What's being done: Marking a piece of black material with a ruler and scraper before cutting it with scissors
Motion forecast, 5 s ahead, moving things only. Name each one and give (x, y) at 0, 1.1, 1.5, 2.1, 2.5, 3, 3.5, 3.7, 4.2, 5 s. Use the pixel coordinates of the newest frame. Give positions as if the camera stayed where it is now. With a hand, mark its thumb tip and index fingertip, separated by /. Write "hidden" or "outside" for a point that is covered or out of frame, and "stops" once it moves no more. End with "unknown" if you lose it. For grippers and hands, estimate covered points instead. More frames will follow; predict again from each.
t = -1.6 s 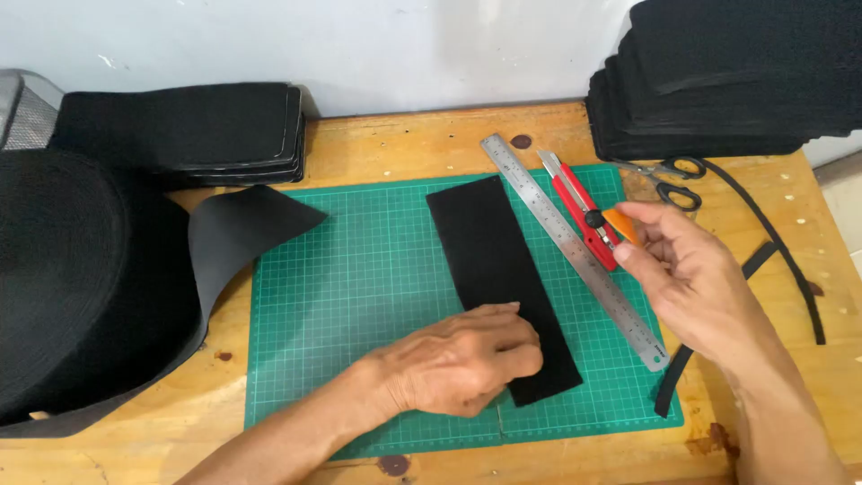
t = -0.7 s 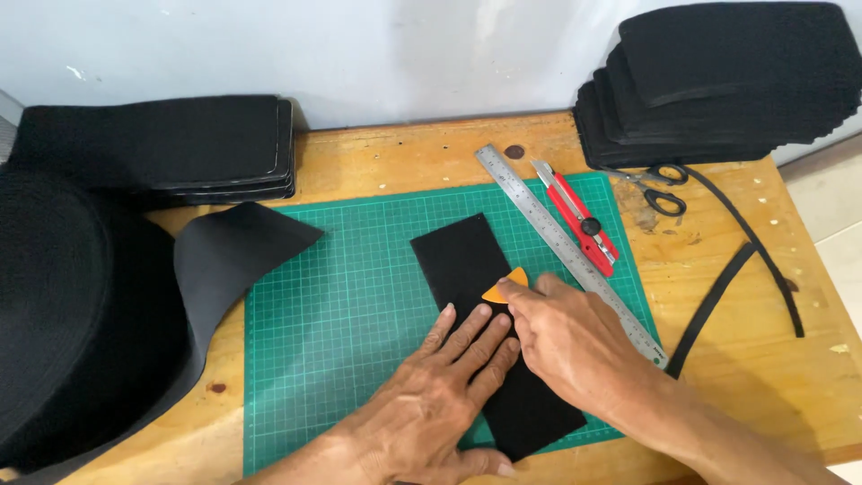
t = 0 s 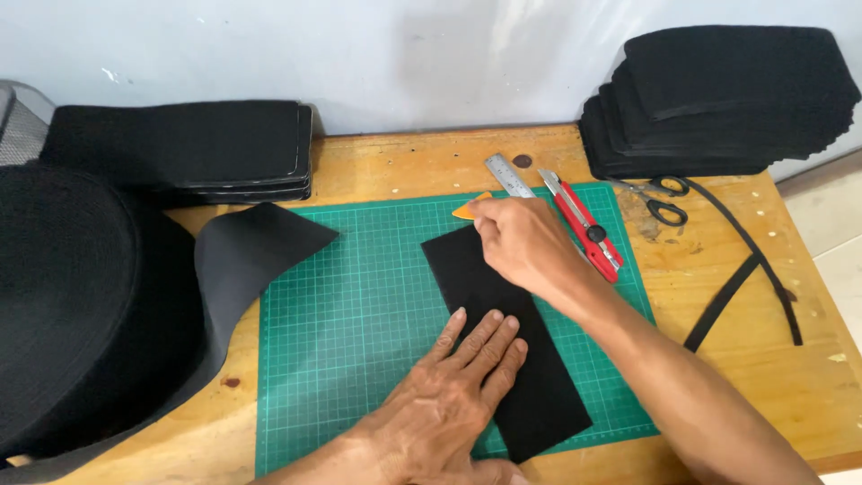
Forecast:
black rectangular fabric piece: (504, 329) (496, 325) (500, 324) (499, 327) (497, 327) (457, 305) (453, 307) (455, 306) (462, 323) (460, 323)
orange plastic scraper: (478, 210) (490, 295) (442, 235) (451, 275) (450, 214) (555, 283) (443, 280) (393, 276) (483, 293) (488, 292)
left hand: (526, 477)/(524, 345) (522, 476)/(520, 352) (524, 480)/(521, 354) (495, 433)/(522, 358) (524, 474)/(515, 340) (534, 423)/(453, 303) (526, 461)/(472, 328) (526, 461)/(470, 330) (539, 465)/(465, 343) (527, 460)/(471, 342)
right hand: (483, 216)/(470, 210) (502, 317)/(478, 295) (454, 253)/(431, 234) (461, 293)/(438, 273) (458, 225)/(442, 211) (565, 311)/(550, 278) (452, 300)/(432, 283) (412, 289)/(381, 280) (495, 318)/(471, 292) (493, 317)/(479, 287)

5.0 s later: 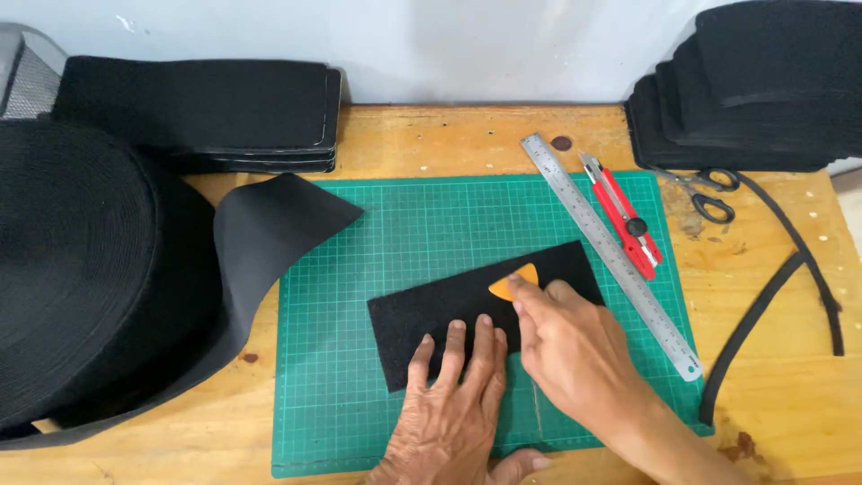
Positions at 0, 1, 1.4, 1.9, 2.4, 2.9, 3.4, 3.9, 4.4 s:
black rectangular fabric piece: (488, 315) (483, 319) (483, 316) (470, 316) (480, 331) stops
orange plastic scraper: (519, 284) (555, 247) (576, 261) (595, 250) (535, 306) (503, 212) (506, 218) (473, 221) (469, 250)
left hand: (551, 460)/(499, 336) (550, 455)/(507, 330) (548, 453)/(509, 330) (557, 465)/(493, 327) (574, 469)/(522, 349) (554, 454)/(520, 351) (503, 402)/(520, 354) stops
right hand: (522, 311)/(509, 279) (562, 265)/(546, 245) (582, 282)/(568, 259) (603, 269)/(592, 242) (547, 337)/(520, 298) (513, 223)/(494, 216) (512, 233)/(496, 215) (480, 240)/(466, 218) (478, 270)/(458, 251)

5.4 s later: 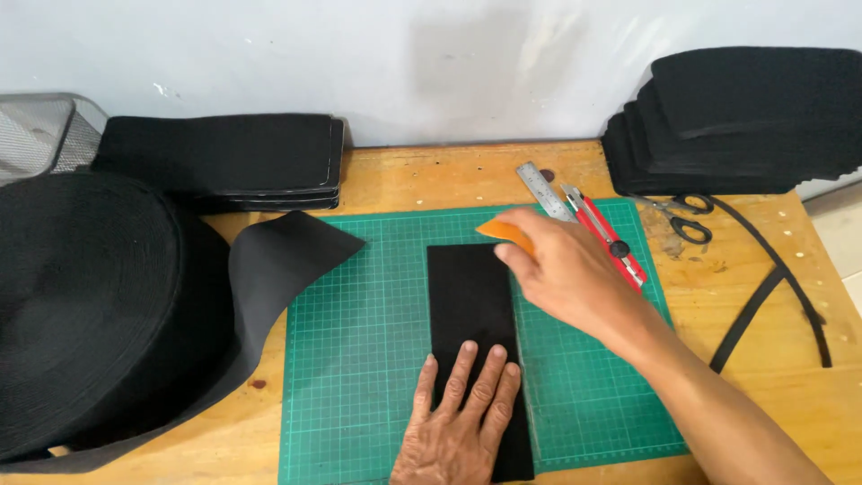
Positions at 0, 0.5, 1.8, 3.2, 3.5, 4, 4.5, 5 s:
black rectangular fabric piece: (475, 350) (471, 332) (399, 241) (448, 280) (453, 278) (469, 256) (471, 248) (498, 245)
orange plastic scraper: (509, 234) (570, 290) (679, 230) (668, 272) stops
black-handled scissors: (677, 214) (677, 214) (677, 214) (672, 228) (672, 230) (688, 212) (551, 265) (562, 263)
left hand: (498, 420)/(514, 366) (534, 303)/(524, 257) (381, 234)/(377, 227) (451, 254)/(448, 223) (458, 255)/(458, 226) (456, 231)/(448, 217) (448, 217)/(434, 214) (573, 353)/(572, 261)
right hand: (502, 248)/(499, 221) (578, 303)/(576, 314) (662, 244)/(669, 211) (678, 251)/(694, 228) (687, 250)/(694, 230) (695, 245)/(731, 224) (549, 303)/(555, 270) (560, 308)/(564, 262)

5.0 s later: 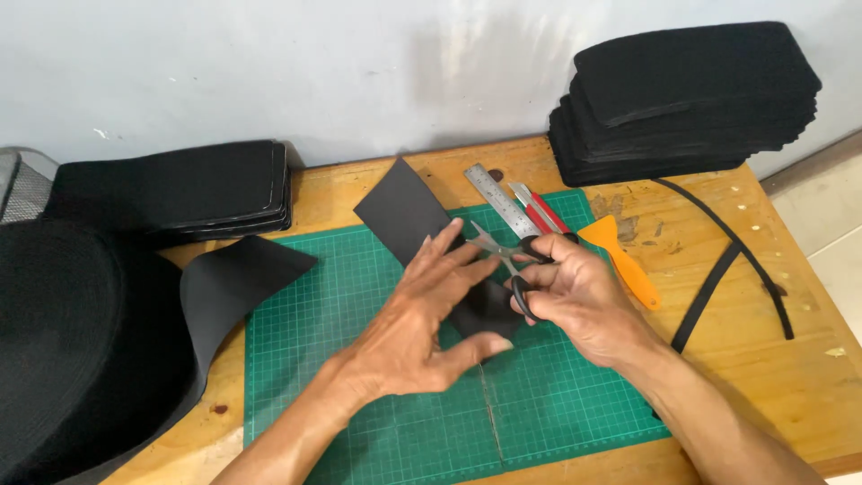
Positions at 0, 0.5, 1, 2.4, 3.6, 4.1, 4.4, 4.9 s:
black rectangular fabric piece: (436, 249) (399, 326) (424, 271) (359, 225) (361, 229) (371, 232) (376, 241) (380, 253)
black-handled scissors: (509, 260) (495, 266) (535, 244) (473, 302) (470, 304) (472, 296) (475, 290) (480, 286)
left hand: (506, 349)/(499, 258) (461, 311)/(439, 294) (488, 304)/(439, 334) (419, 243)/(405, 232) (428, 246)/(406, 234) (438, 255)/(418, 241) (447, 260)/(438, 257) (457, 267)/(450, 272)
right hand: (510, 304)/(512, 259) (494, 306)/(510, 260) (518, 269)/(537, 233) (476, 318)/(479, 345) (480, 320)/(475, 345) (488, 313)/(478, 338) (469, 307)/(473, 335) (474, 304)/(481, 331)

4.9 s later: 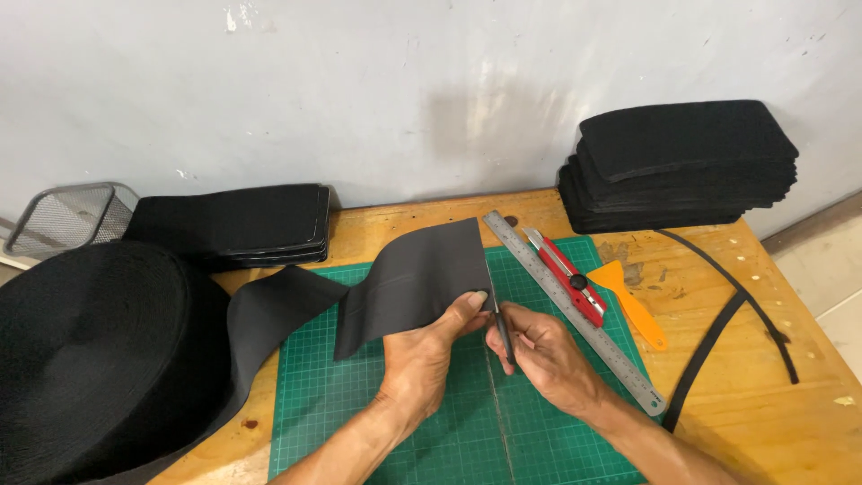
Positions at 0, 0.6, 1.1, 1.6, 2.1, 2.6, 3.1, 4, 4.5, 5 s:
black rectangular fabric piece: (411, 280) (414, 314) (422, 325) (398, 350) (389, 342) (395, 350) (398, 356) (402, 365) (404, 377) (422, 324)
black-handled scissors: (498, 314) (533, 276) (522, 296) (505, 306) (490, 336) (493, 328) (492, 330) (491, 330) (512, 302) (527, 287)
left hand: (478, 296)/(471, 301) (494, 304)/(510, 354) (468, 296)/(454, 247) (452, 293)/(442, 305) (428, 272)/(416, 294) (437, 276)/(421, 302) (445, 283)/(425, 311) (454, 292)/(439, 317) (466, 307)/(446, 328) (473, 316)/(455, 273)
right hand: (493, 331)/(498, 357) (513, 308)/(527, 292) (505, 325)/(512, 303) (493, 340)/(500, 325) (492, 348)/(495, 371) (493, 347)/(510, 373) (503, 349)/(507, 374) (492, 344)/(508, 376) (502, 329)/(504, 348) (509, 322)/(526, 292)

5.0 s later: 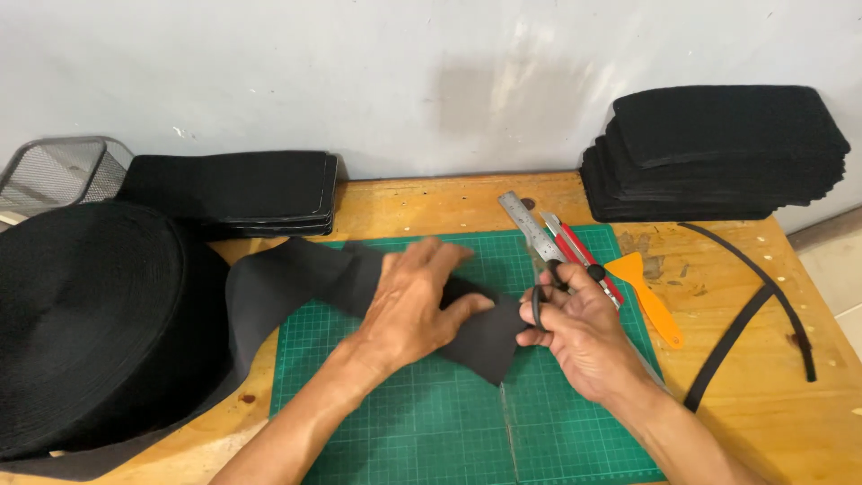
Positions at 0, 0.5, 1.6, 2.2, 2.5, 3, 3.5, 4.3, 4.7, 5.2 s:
black rectangular fabric piece: (431, 307) (497, 235) (417, 229) (417, 230) (418, 229) (422, 234) (426, 237) (434, 244) (434, 245) (443, 252)
black-handled scissors: (544, 275) (563, 268) (528, 299) (511, 318) stops
left hand: (487, 304)/(470, 256) (497, 281)/(475, 290) (462, 263)/(436, 221) (461, 266)/(443, 221) (461, 266)/(443, 224) (464, 269)/(447, 231) (468, 273)/(450, 233) (474, 276)/(460, 242) (474, 274)/(460, 245) (484, 286)/(470, 252)
right hand: (523, 310)/(542, 280) (539, 296)/(550, 280) (524, 325)/(524, 342) (516, 337)/(517, 357) (510, 335)/(529, 367) (510, 334)/(531, 372) (510, 337)/(513, 361) (523, 337)/(516, 356) (534, 337)/(513, 352) (519, 338)/(523, 357)

